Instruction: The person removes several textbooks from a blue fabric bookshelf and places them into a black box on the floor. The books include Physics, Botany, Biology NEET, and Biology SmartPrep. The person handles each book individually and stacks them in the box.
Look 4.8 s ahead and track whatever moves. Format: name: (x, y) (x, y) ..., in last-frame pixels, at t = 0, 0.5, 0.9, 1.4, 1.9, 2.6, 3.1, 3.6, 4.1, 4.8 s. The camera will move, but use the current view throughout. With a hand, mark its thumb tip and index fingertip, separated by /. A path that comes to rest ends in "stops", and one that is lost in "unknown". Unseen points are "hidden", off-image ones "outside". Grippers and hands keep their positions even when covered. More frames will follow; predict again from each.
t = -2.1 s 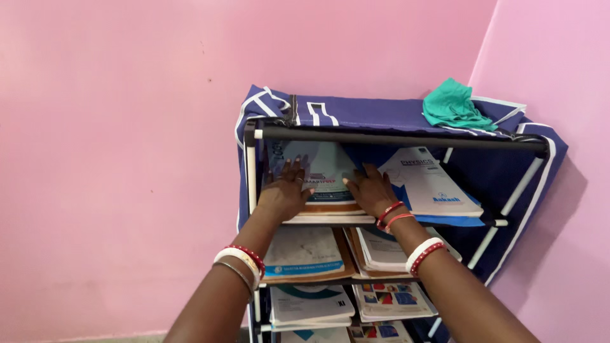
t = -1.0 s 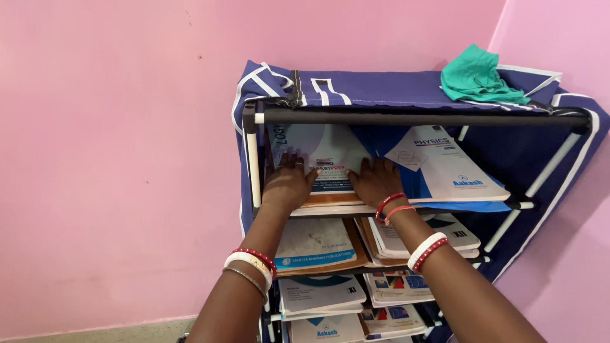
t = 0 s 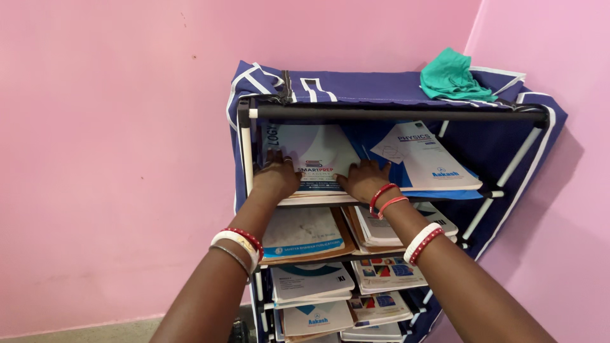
Biology SmartPrep book: (311, 157) (314, 166) (318, 167) (318, 174) (331, 182) (345, 190) (341, 193) (343, 194) (344, 196) (343, 200)
left hand: (300, 173)/(287, 152) (307, 177)/(282, 159) (314, 180)/(278, 160) (316, 187)/(282, 164) (316, 193)/(294, 178) (325, 204)/(298, 184) (316, 205)/(294, 173) (314, 208)/(305, 173) (311, 205)/(307, 177) (303, 199)/(309, 180)
right hand: (337, 176)/(355, 173) (343, 192)/(363, 192) (350, 185)/(368, 187) (354, 188)/(371, 182) (375, 183)/(380, 184) (393, 195)/(397, 197) (383, 195)/(395, 204) (378, 193)/(397, 204) (378, 187)/(397, 197) (379, 198)/(405, 201)

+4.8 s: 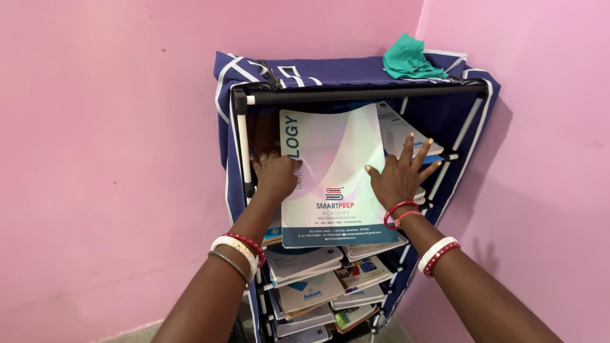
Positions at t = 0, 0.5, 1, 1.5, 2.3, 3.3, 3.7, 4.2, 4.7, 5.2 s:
Biology SmartPrep book: (334, 175) (348, 183) (369, 200) (363, 215) (300, 240) (235, 282) (224, 301) (225, 327) outside outside
left hand: (298, 179)/(300, 161) (308, 191)/(313, 173) (332, 211)/(335, 192) (326, 229)/(326, 209) (264, 264)/(261, 243) (198, 310)/(196, 289) (187, 327)/(187, 308) outside/(193, 333) outside outside
right hand: (366, 169)/(387, 169) (382, 178)/(405, 176) (408, 196)/(429, 202) (404, 209)/(425, 210) (338, 228)/(358, 224) (271, 269)/(288, 255) (255, 288)/(270, 270) (251, 311)/(267, 300) (251, 329)/(264, 318) outside/(271, 331)

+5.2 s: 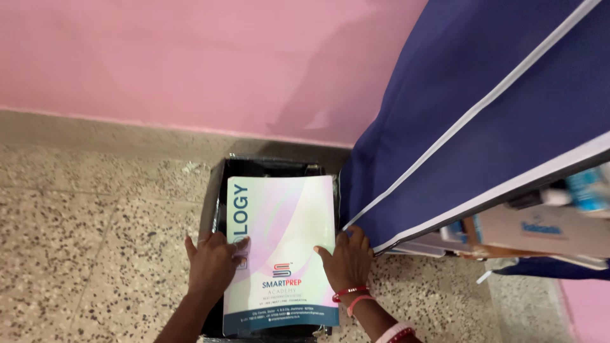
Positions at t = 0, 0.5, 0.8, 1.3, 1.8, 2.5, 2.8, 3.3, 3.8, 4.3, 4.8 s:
Biology SmartPrep book: (281, 252) (281, 258) (279, 262) (276, 277) (274, 285) (285, 270) (287, 266) (280, 264) (264, 290) stops
left hand: (242, 259)/(246, 240) (249, 251)/(255, 237) (242, 249)/(247, 235) (254, 256)/(249, 235) (279, 282)/(271, 250) (288, 272)/(289, 244) (293, 272)/(295, 250) (276, 283)/(281, 259) (285, 268)/(272, 241) (295, 256)/(271, 216) (315, 254)/(286, 199)
right hand: (315, 249)/(340, 240) (312, 245)/(327, 245) (309, 242)/(316, 241) (306, 249)/(314, 246) (298, 271)/(308, 252) (305, 293)/(294, 249) (307, 302)/(297, 256) (299, 298)/(290, 262) (287, 269)/(293, 240) (286, 247)/(302, 210) (312, 246)/(341, 196)

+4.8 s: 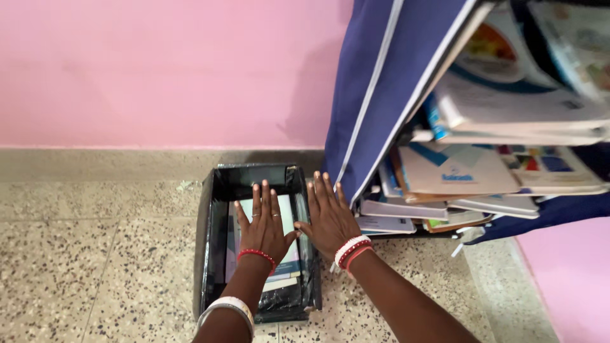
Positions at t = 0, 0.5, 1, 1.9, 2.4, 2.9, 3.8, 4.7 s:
left hand: (299, 232)/(270, 191) (308, 224)/(263, 171) (341, 221)/(289, 135) outside unknown
right hand: (294, 223)/(312, 182) (307, 210)/(332, 156) (361, 193)/(399, 119) outside unknown

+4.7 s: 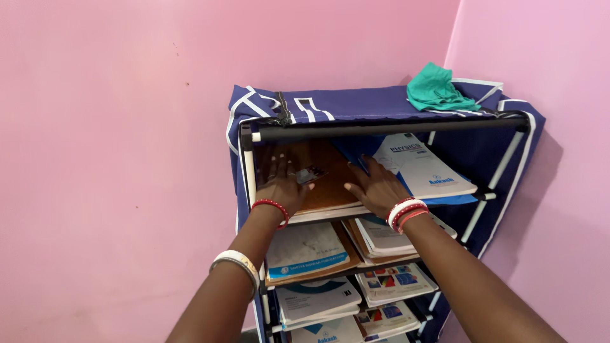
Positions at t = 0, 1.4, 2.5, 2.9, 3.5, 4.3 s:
left hand: (310, 187)/(289, 163) (300, 177)/(288, 179) (293, 173)/(284, 185) (306, 184)/(292, 191) (356, 207)/(329, 195) (355, 206)/(331, 193)
right hand: (349, 185)/(353, 164) (338, 180)/(358, 192) (353, 174)/(370, 171) (358, 181)/(366, 183) (375, 196)/(365, 183) (370, 204)/(365, 189)

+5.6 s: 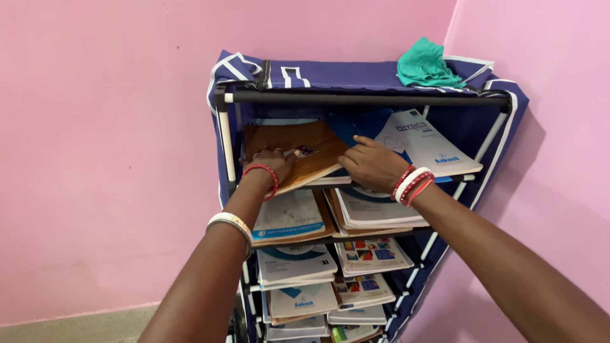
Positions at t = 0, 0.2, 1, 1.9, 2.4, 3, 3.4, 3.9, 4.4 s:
orange-brown covered English book: (295, 153) (295, 160) (301, 162) (306, 166) (309, 179) (313, 183) (312, 189) stops
left hand: (296, 151)/(281, 157) (296, 162)/(276, 159) (284, 165)/(256, 156) (284, 168)/(262, 162) (288, 182)/(262, 174) (289, 195)/(254, 166) (287, 197)/(270, 179) (276, 183)/(273, 174) (266, 186)/(275, 176)
right hand: (352, 172)/(343, 160) (357, 182)/(350, 172) (347, 169)/(355, 171) (345, 167)/(356, 147) (351, 184)/(367, 172) (359, 192)/(364, 179) (348, 182)/(364, 185) (343, 179)/(355, 188) (349, 180)/(367, 182)

